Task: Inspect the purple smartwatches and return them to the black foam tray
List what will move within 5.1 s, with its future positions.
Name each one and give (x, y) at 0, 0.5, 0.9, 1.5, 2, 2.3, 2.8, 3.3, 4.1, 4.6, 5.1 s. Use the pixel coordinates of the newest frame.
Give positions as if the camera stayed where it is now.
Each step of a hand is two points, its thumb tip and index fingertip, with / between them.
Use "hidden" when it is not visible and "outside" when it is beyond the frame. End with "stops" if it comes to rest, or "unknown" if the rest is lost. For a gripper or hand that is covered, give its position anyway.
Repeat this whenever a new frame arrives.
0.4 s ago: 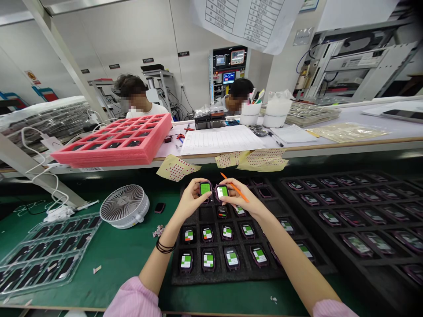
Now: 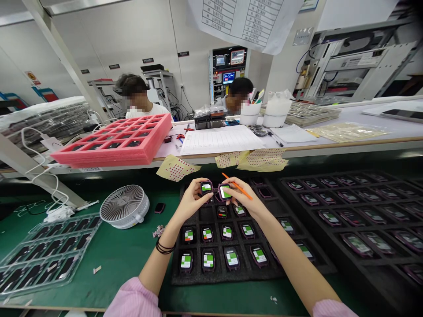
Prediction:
orange stick tool: (237, 186) (238, 186) (237, 186) (231, 192) (235, 194) (233, 194) (229, 194) (230, 191) (256, 204) stops
purple smartwatch: (206, 188) (205, 188) (204, 187) (214, 197) (211, 201) (212, 201) (213, 202) (213, 200) stops
purple smartwatch: (225, 192) (225, 190) (224, 190) (223, 197) (218, 199) (219, 199) (219, 201) (219, 199) stops
left hand: (213, 194)/(209, 182) (211, 192)/(207, 182) (211, 195)/(205, 180) (218, 205)/(221, 190) (220, 206)/(221, 189) (221, 207)/(223, 190) (221, 208)/(224, 192) (219, 206)/(222, 189) stops
right hand: (223, 188)/(223, 185) (221, 193)/(223, 186) (221, 195)/(223, 185) (219, 189)/(214, 189) (221, 201)/(213, 190) (221, 201)/(214, 191) (216, 207)/(213, 191) (220, 194)/(215, 187) (256, 189)/(236, 202) (256, 192)/(236, 206) (254, 193)/(235, 208)

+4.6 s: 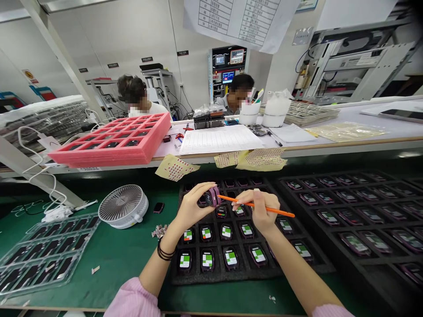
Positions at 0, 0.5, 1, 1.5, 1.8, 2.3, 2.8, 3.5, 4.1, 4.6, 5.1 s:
orange stick tool: (256, 206) (254, 207) (253, 207) (258, 204) (258, 204) (257, 201) (250, 197) (243, 204) (249, 192) (241, 180) (235, 184)
purple smartwatch: (211, 197) (211, 198) (212, 198) (212, 197) (213, 198) (209, 197) (196, 211) hidden hidden hidden hidden
purple smartwatch: (217, 195) (217, 196) (217, 196) (218, 196) (218, 196) (215, 195) (205, 213) stops
purple smartwatch: (221, 211) (221, 211) (221, 211) (221, 211) (221, 211) (221, 211) (221, 211) (221, 214) (216, 194) (202, 184) (204, 184)
purple smartwatch: (239, 210) (239, 210) (239, 210) (239, 210) (239, 210) (239, 210) (239, 210) (239, 210) (237, 200) (229, 185) (225, 187)
left hand: (215, 203)/(218, 186) (215, 204)/(219, 187) (215, 204)/(219, 187) (214, 204)/(218, 187) (215, 204)/(219, 187) (212, 205)/(214, 190) (202, 222)/(201, 206) (220, 219)/(223, 208) (219, 201)/(217, 190) (208, 184)/(204, 176) (206, 185)/(205, 176)
right hand: (255, 191)/(235, 206) (252, 193)/(233, 208) (250, 193)/(232, 207) (258, 189)/(238, 204) (257, 190)/(237, 204) (254, 186)/(237, 200) (239, 191)/(238, 203) (240, 202)/(236, 203) (237, 191)/(232, 193) (229, 182)/(226, 177) (225, 188)/(222, 182)

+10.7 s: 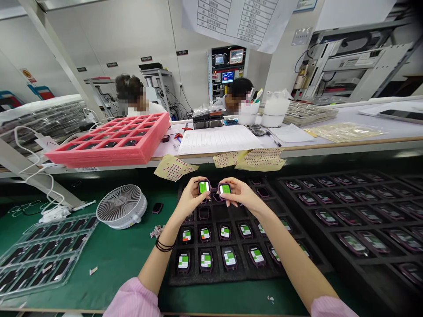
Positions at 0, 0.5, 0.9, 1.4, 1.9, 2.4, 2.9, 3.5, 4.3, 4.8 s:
orange stick tool: hidden hidden hidden hidden hidden hidden hidden (228, 186) (225, 192) (259, 178)
purple smartwatch: (204, 188) (203, 191) (203, 191) (203, 191) (210, 189) (213, 192) (215, 196) (214, 201) (214, 204) (214, 200)
purple smartwatch: (225, 190) (230, 194) (229, 192) (228, 192) (226, 191) (228, 191) (225, 193) (220, 198) (220, 201) (219, 198)
left hand: (211, 192)/(206, 181) (207, 183)/(206, 186) (206, 183)/(207, 185) (205, 182)/(206, 184) (216, 199)/(211, 180) (220, 204)/(216, 184) (220, 206)/(218, 189) (218, 206)/(221, 189) (220, 209)/(226, 193) (218, 207)/(220, 188)
right hand: (220, 196)/(220, 185) (223, 187)/(223, 188) (224, 183)/(223, 188) (224, 183)/(223, 187) (226, 180)/(222, 185) (230, 179)/(224, 182) (226, 182)/(220, 184) (219, 201)/(213, 187) (217, 211)/(212, 194) (260, 172)/(242, 172)

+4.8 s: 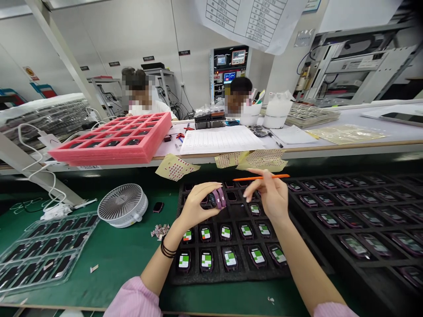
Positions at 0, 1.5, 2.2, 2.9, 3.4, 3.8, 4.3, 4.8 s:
orange stick tool: (262, 178) (264, 195) (262, 199) (236, 194) (236, 193) (237, 193) (237, 193) (243, 188)
purple smartwatch: (216, 199) (220, 201) (221, 202) (211, 195) (206, 196) (205, 196) (205, 196) (206, 182)
purple smartwatch: (221, 197) (225, 200) (226, 201) (217, 193) (218, 189) (219, 187) (218, 189) (227, 184)
left hand: (220, 206)/(223, 187) (225, 209)/(226, 191) (225, 211)/(227, 192) (216, 202)/(219, 186) (220, 199)/(219, 182) (219, 198)/(222, 192) (220, 200)/(214, 177) (211, 191)/(204, 174)
right hand: (263, 172)/(245, 172) (254, 191)/(240, 202) (251, 195)/(238, 204) (218, 197)/(233, 197) (220, 195)/(236, 197) (222, 194)/(237, 198) (222, 194)/(236, 197) (229, 187)/(243, 194)

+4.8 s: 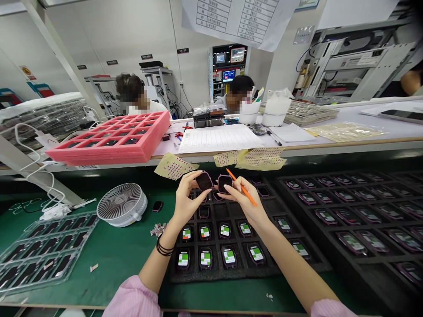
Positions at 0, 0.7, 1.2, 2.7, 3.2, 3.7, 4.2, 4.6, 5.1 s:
orange stick tool: (241, 187) (242, 187) (243, 205) (259, 197) (240, 187) hidden hidden hidden hidden
purple smartwatch: (204, 181) (202, 182) (219, 209) stops
purple smartwatch: (225, 183) (226, 185) (238, 209) stops
purple smartwatch: (186, 232) (186, 232) (186, 232) (186, 238) (186, 225) (212, 184) (207, 185) stops
purple smartwatch: hidden hidden hidden (252, 204) (228, 188) (230, 183) (225, 186) stops
left hand: (210, 190)/(202, 173) (209, 190)/(201, 172) (222, 217)/(224, 203) (182, 241)/(185, 230) (190, 231)/(185, 218) (214, 186)/(211, 177) (211, 184)/(210, 180) stops
right hand: (227, 185)/(241, 193) (228, 184)/(241, 192) (231, 205)/(242, 209) (251, 196)/(248, 199) (226, 198)/(224, 183) (231, 185)/(228, 177) (227, 184)/(224, 180) stops

